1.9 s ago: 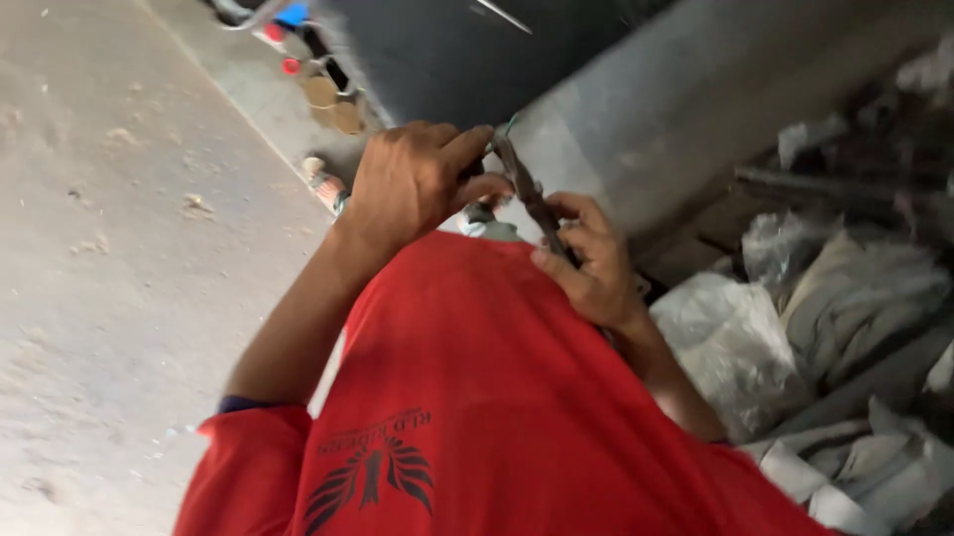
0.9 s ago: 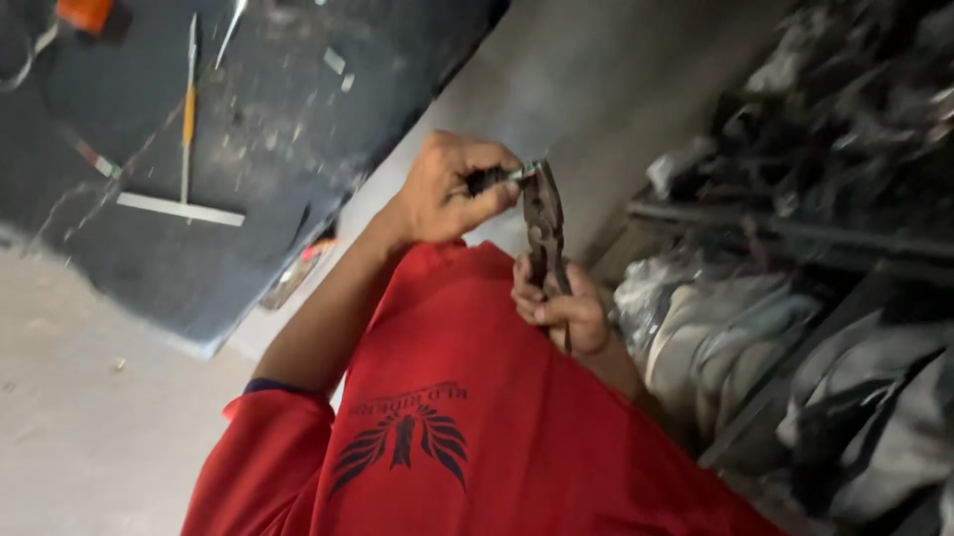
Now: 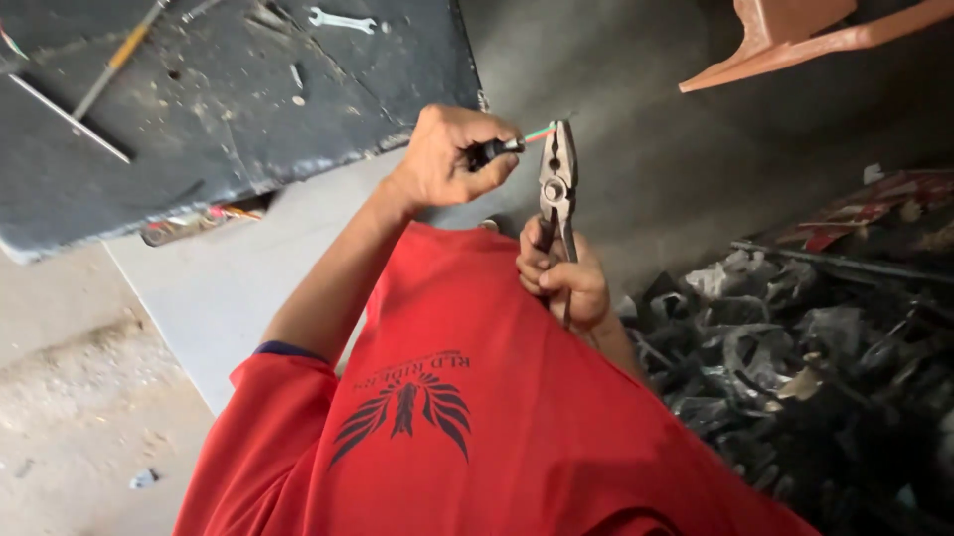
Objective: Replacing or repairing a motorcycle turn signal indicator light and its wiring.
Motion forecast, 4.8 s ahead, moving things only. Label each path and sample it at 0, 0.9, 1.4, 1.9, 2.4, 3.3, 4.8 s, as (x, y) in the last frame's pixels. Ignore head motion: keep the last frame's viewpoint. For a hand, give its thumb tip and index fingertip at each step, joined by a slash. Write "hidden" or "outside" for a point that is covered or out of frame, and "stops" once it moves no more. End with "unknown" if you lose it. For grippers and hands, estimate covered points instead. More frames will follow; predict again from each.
black turn signal indicator with wires: (480, 153) (538, 144) (476, 113) (430, 25) outside outside outside
metal combination pliers: (556, 194) (627, 159) (582, 75) hidden hidden outside outside
left hand: (508, 166)/(511, 150) (561, 142)/(558, 124) (468, 70)/(481, 76) outside outside outside outside
right hand: (548, 283)/(541, 244) (631, 240)/(618, 205) (627, 137)/(573, 103) (466, 33)/(469, 22) outside outside outside

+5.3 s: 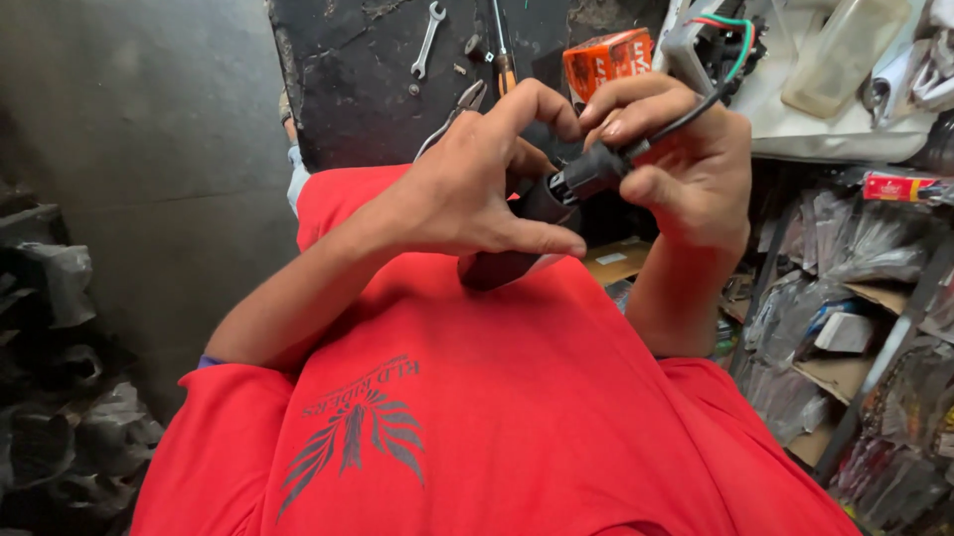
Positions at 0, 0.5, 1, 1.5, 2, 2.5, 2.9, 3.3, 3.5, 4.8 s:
black turn signal indicator with wires: (537, 211) (537, 210) (548, 212) (574, 202) (540, 233) (547, 199) (566, 210) (564, 213) (561, 211) (580, 238)
left hand: (573, 251)/(564, 127) (556, 241)/(571, 158) (564, 223)/(574, 175) (584, 223)/(586, 190) (544, 254)/(566, 228) (573, 201)/(572, 177) (588, 204)/(580, 192) (580, 208)/(574, 194) (577, 209)/(567, 194) (597, 275)/(599, 210)
right hand: (633, 194)/(616, 127) (638, 170)/(625, 133) (684, 187)/(649, 172) (683, 188)/(640, 226) (640, 192)/(619, 234) (637, 182)/(604, 155) (634, 183)/(610, 181) (627, 175)/(610, 176) (632, 170)/(617, 166) (644, 252)/(667, 202)

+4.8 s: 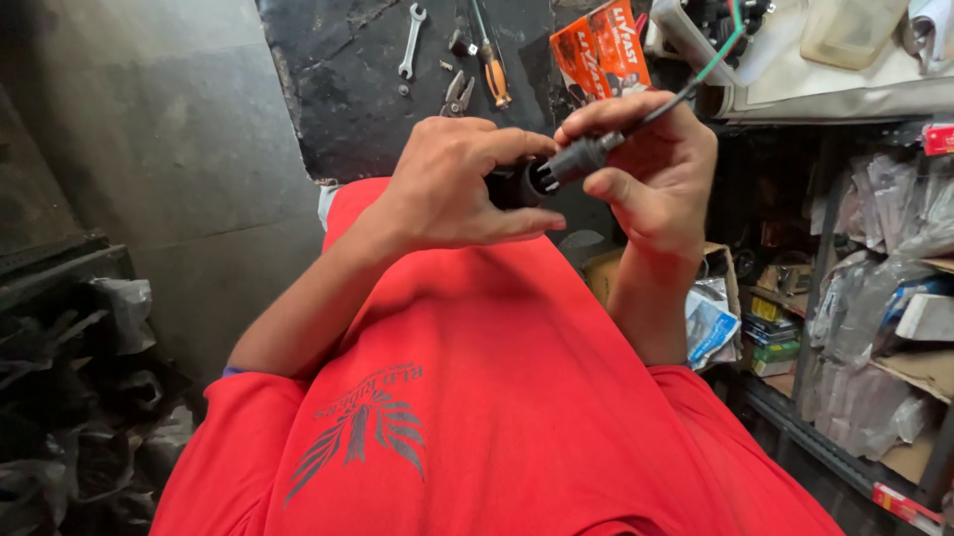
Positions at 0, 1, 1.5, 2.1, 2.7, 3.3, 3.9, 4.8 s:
black turn signal indicator with wires: (528, 182) (410, 149) (358, 126) (368, 104) (370, 98) (359, 71) (352, 5) (295, 42)
left hand: (555, 223)/(548, 153) (430, 157)/(422, 126) (373, 135)/(355, 121) (381, 121)/(374, 90) (382, 122)/(383, 82) (378, 96)/(362, 54) (363, 35)/outside (305, 97)/(321, 44)
right hand: (592, 185)/(611, 129) (445, 85)/(424, 123) (377, 84)/(382, 124) (406, 61)/(413, 88) (408, 58)/(416, 85) (427, 18)/(431, 48) outside (311, 35)/outside

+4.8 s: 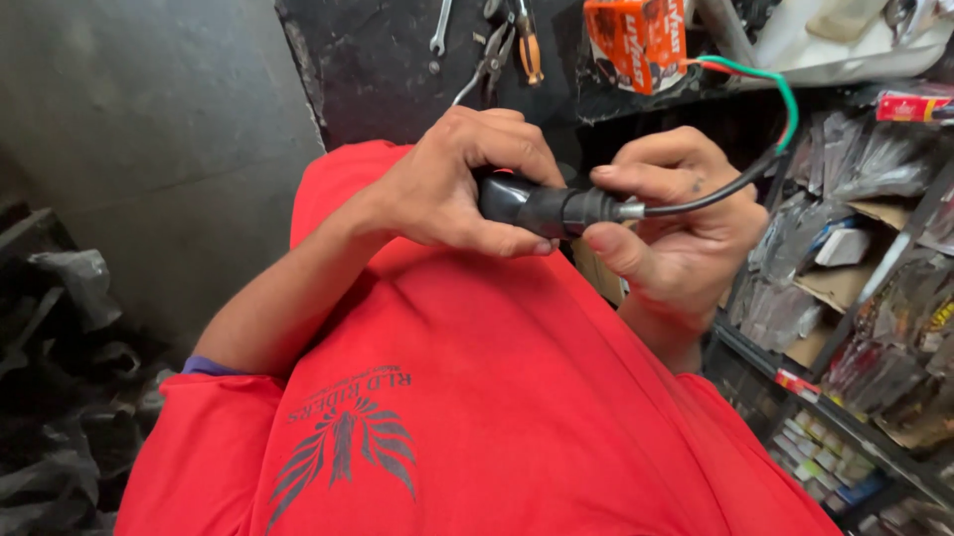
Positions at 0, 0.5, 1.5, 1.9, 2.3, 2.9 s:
black turn signal indicator with wires: (534, 205) (504, 248) (489, 241) (489, 249) (483, 231) (496, 224)
left hand: (537, 249)/(548, 199) (493, 283)/(529, 256) (478, 238)/(522, 261) (488, 248)/(526, 238) (491, 211)/(529, 156) (492, 206)/(516, 180)
right hand: (591, 237)/(615, 171) (537, 291)/(560, 209) (561, 232)/(536, 170) (559, 225)/(534, 175) (582, 161)/(562, 110) (669, 101)/(632, 140)

